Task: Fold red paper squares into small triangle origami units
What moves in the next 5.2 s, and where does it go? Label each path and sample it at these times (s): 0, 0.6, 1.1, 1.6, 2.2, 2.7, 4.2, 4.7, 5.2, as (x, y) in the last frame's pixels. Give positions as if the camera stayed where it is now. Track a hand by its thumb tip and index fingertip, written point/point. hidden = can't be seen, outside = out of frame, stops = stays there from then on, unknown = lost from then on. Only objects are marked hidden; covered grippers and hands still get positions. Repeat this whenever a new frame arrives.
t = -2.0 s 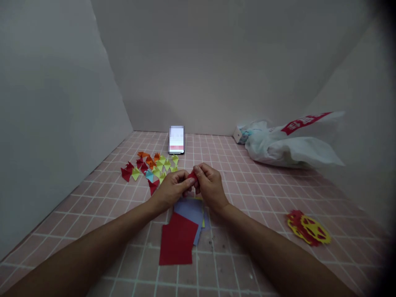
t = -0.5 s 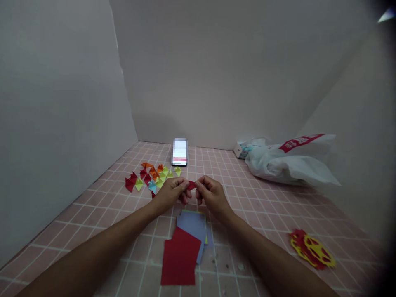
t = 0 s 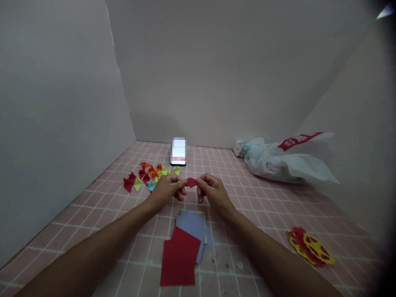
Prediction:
left hand: (190, 180)/(185, 188) (190, 181)/(188, 184) (192, 183)/(189, 179) (189, 179)/(189, 181) (191, 181)/(190, 185) stops

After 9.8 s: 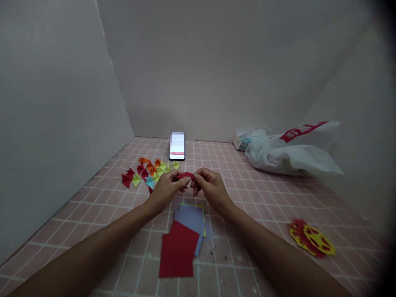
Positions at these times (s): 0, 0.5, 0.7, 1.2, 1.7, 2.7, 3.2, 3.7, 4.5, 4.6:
small folded red paper: (186, 176) (190, 179) (191, 181) (192, 183) (192, 184) (191, 188) (190, 178) (205, 192) (200, 203) (199, 203)
left hand: (191, 178)/(190, 180) (192, 180)/(188, 183) (193, 183)/(189, 186) (193, 183)/(187, 187) (193, 180)/(189, 188) (195, 183)/(189, 190) (195, 180)/(189, 189) (208, 192)/(203, 196) (201, 208)/(197, 212) (201, 209)/(197, 215)
right hand: (192, 174)/(193, 182) (194, 174)/(195, 183) (193, 174)/(196, 182) (192, 173)/(194, 184) (194, 172)/(195, 185) (189, 173)/(193, 184) (191, 170)/(196, 180) (208, 190)/(207, 196) (197, 209)/(199, 207) (198, 209)/(199, 210)

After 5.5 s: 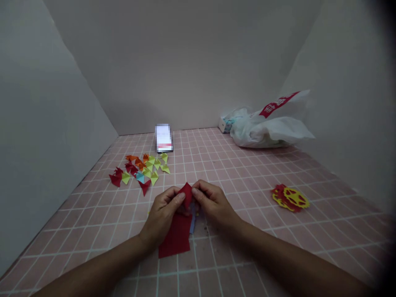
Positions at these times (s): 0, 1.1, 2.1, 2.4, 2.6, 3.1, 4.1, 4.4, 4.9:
small folded red paper: (186, 195) (187, 201) (187, 201) (186, 198) (189, 199) (187, 205) (189, 203) (191, 206) (188, 202)
left hand: (186, 194)/(187, 201) (189, 204)/(185, 207) (187, 204)/(187, 207) (190, 202)/(187, 203) (192, 199)/(189, 199) (188, 195)/(184, 200) (187, 196)/(190, 194) (188, 197)/(189, 196) (182, 194)/(184, 199)

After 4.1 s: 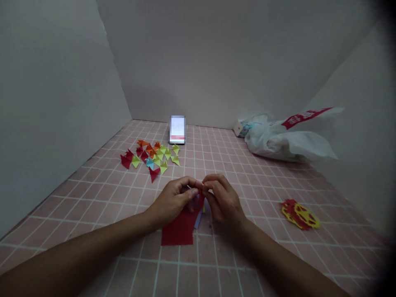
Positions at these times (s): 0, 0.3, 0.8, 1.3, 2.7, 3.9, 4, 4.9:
small folded red paper: (202, 198) (203, 201) (201, 196) (193, 189) (195, 190) (198, 200) (198, 201) (200, 196)
left hand: (200, 190)/(202, 190) (202, 192)/(201, 191) (197, 187)/(198, 193) (194, 179)/(193, 182) (199, 186)/(195, 187) (201, 192)/(198, 195) (202, 192)/(198, 195) (196, 193)/(196, 196)
right hand: (207, 190)/(203, 194) (207, 191)/(203, 195) (209, 190)/(208, 195) (207, 197)/(205, 203) (205, 197)/(199, 195) (198, 194)/(203, 197) (198, 194)/(204, 197) (197, 202)/(201, 195)

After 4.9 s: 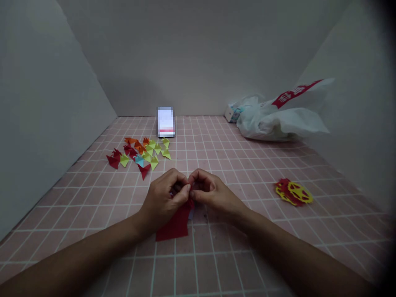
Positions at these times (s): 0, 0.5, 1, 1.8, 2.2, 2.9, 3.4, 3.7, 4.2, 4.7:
small folded red paper: (190, 188) (185, 182) (191, 177) (189, 183) (185, 186) (189, 187) (188, 188) (188, 190) stops
left hand: (186, 186)/(186, 189) (180, 177)/(178, 178) (187, 180)/(185, 180) (194, 188)/(190, 180) (187, 176)/(188, 182) (192, 184)/(190, 182) (190, 182)/(188, 185) (190, 182)/(188, 186) (192, 183)/(190, 184) (193, 184)/(192, 180)
right hand: (188, 194)/(191, 187) (187, 189)/(186, 179) (194, 181)/(193, 175) (192, 180)/(194, 177) (189, 183)/(192, 182) (190, 182)/(194, 182) (189, 183)/(193, 183) (189, 184)/(194, 187) (190, 184)/(194, 188) (192, 184)/(196, 191)

